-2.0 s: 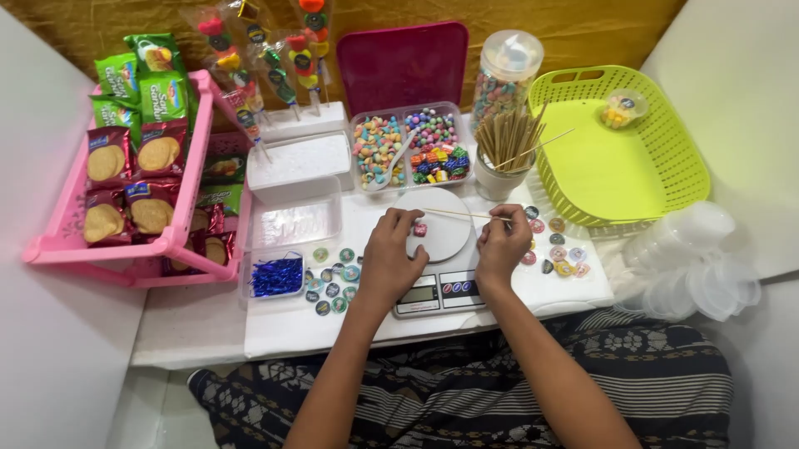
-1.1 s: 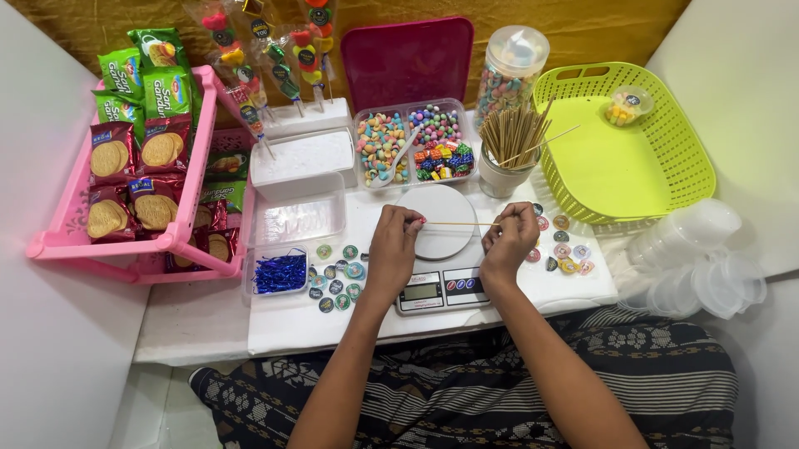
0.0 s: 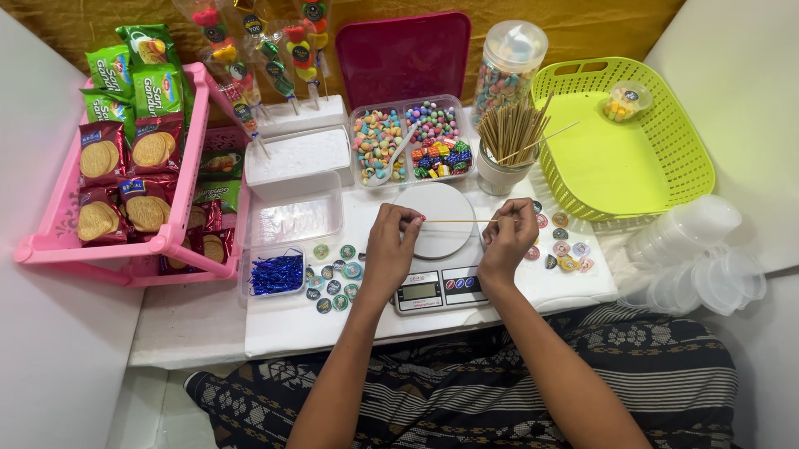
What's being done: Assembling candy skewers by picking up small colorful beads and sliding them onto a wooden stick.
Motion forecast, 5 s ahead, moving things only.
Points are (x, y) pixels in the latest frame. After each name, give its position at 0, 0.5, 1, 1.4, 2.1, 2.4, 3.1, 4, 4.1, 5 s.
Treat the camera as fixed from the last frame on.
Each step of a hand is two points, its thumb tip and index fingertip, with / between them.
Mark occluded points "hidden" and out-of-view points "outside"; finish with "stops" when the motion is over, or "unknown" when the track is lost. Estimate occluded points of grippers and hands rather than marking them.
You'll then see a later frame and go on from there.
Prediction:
wooden skewer: (463, 221) (463, 225) (460, 229) (464, 223) (458, 221) (450, 221) (446, 220) (436, 223) stops
left hand: (418, 218)/(419, 221) (421, 219)/(416, 219) (421, 222)/(415, 217) (422, 229)/(422, 210) stops
right hand: (498, 220)/(502, 212) (492, 225)/(485, 225) (478, 233)/(466, 235) (493, 220)/(490, 220) (481, 213)/(472, 206) (469, 214)/(457, 206) (461, 217)/(453, 206) (435, 215)/(433, 213) (436, 218)/(433, 217) (435, 224)/(434, 221)

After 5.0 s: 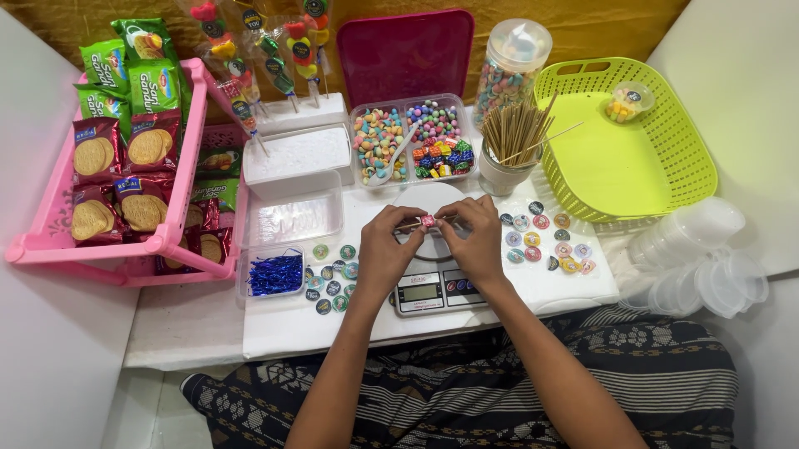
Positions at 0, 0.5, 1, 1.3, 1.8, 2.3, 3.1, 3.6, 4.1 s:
wooden skewer: (439, 220) (471, 203) (476, 203) (488, 199) (493, 196) (492, 197) (474, 201) (454, 214) (452, 216)
red dice bead: (428, 222) (462, 199) (469, 199) (482, 195) (488, 192) (486, 193) (466, 199) (450, 212) (448, 215)
left hand: (426, 229)/(425, 214) (419, 232)/(414, 207) (450, 275)/(419, 245) (441, 210)/(440, 202) (464, 165)/(466, 157) (435, 166)/(434, 160) (417, 224)/(419, 204) (408, 215)/(410, 201) (409, 218)/(414, 204)
right hand: (437, 222)/(436, 219) (470, 206)/(468, 203) (478, 206)/(475, 202) (489, 203)/(489, 201) (493, 203)/(493, 200) (493, 201)/(492, 200) (476, 206)/(473, 205) (460, 215)/(459, 215) (460, 217)/(457, 217)

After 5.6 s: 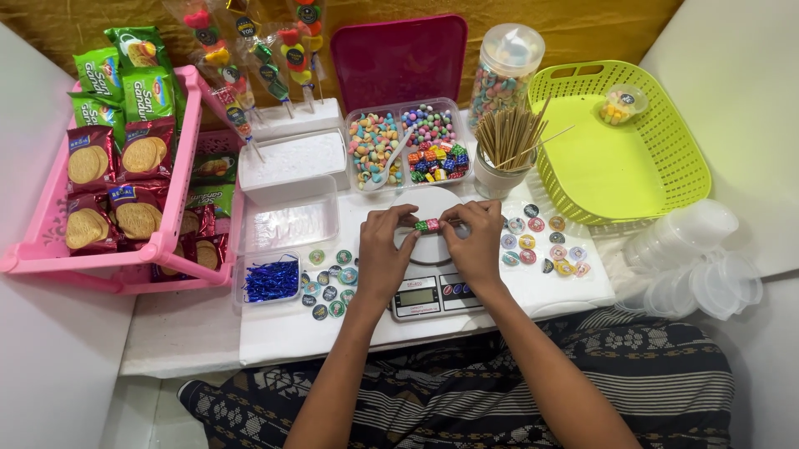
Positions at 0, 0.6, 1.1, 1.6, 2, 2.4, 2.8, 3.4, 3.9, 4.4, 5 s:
left hand: (418, 233)/(417, 207) (418, 237)/(418, 210) (422, 237)/(418, 209) (418, 210)/(417, 195) (405, 164)/(411, 154) (406, 155)/(412, 152) (410, 182)/(415, 172) (400, 230)/(406, 218) (398, 228)/(403, 216) (399, 229)/(403, 218) (403, 234)/(407, 220)
right hand: (439, 223)/(440, 225) (432, 234)/(432, 222) (434, 234)/(437, 221) (450, 229)/(445, 213) (458, 226)/(449, 212) (459, 225)/(450, 213) (453, 227)/(447, 215) (448, 230)/(445, 225) stops

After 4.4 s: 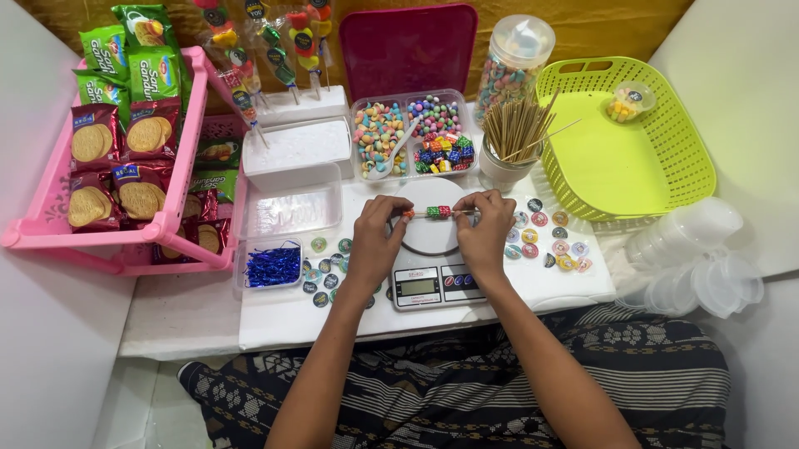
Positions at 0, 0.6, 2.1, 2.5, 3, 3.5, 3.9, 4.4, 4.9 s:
orange dice bead: (407, 213) (410, 216) (417, 219) (418, 219) (418, 219) (421, 218) (430, 213) hidden hidden
left hand: (407, 217)/(411, 206) (410, 222)/(415, 208) (416, 227)/(418, 213) (415, 228)/(418, 213) (415, 228)/(417, 212) (417, 227)/(418, 207) (424, 225)/(419, 195) (448, 167)/(437, 156) (439, 163)/(429, 146)

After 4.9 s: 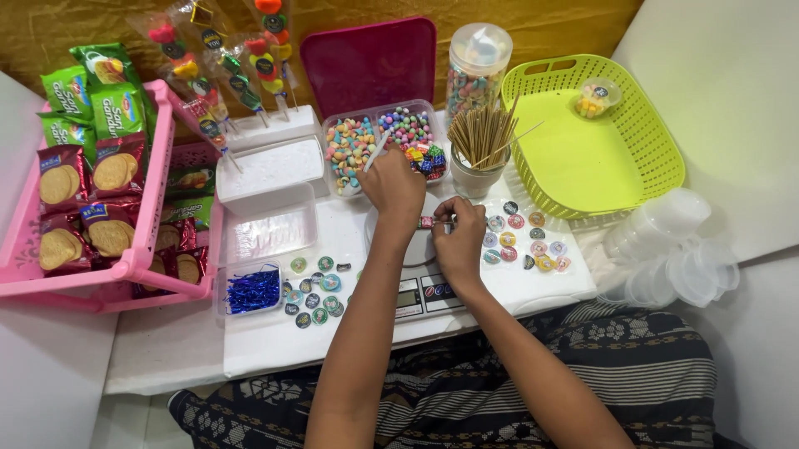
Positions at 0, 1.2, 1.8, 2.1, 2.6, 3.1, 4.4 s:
left hand: (410, 175)/(399, 158) (415, 170)/(400, 149) (416, 172)/(399, 153) (396, 202)/(396, 193) (382, 234)/(385, 223) (379, 244)/(382, 228) (390, 235)/(388, 230)

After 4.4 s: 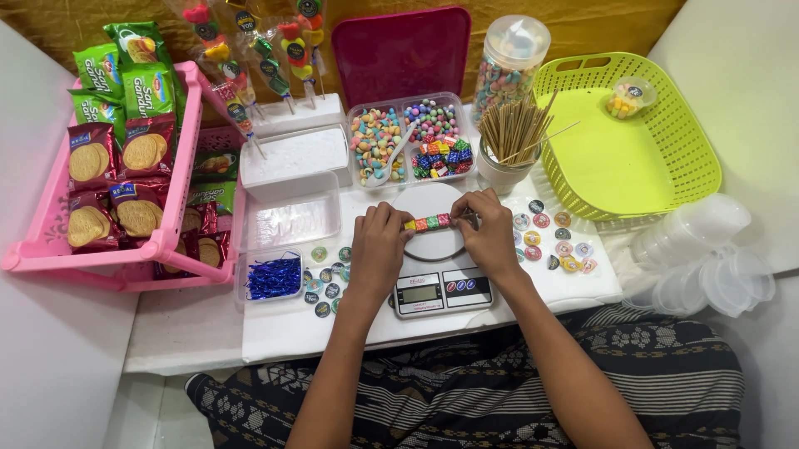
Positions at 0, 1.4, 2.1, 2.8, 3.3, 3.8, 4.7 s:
left hand: (414, 226)/(411, 220) (410, 231)/(410, 217) (410, 232)/(409, 217) (412, 231)/(411, 216) (409, 228)/(406, 210) (291, 222)/(282, 213) (286, 235)/(294, 225)

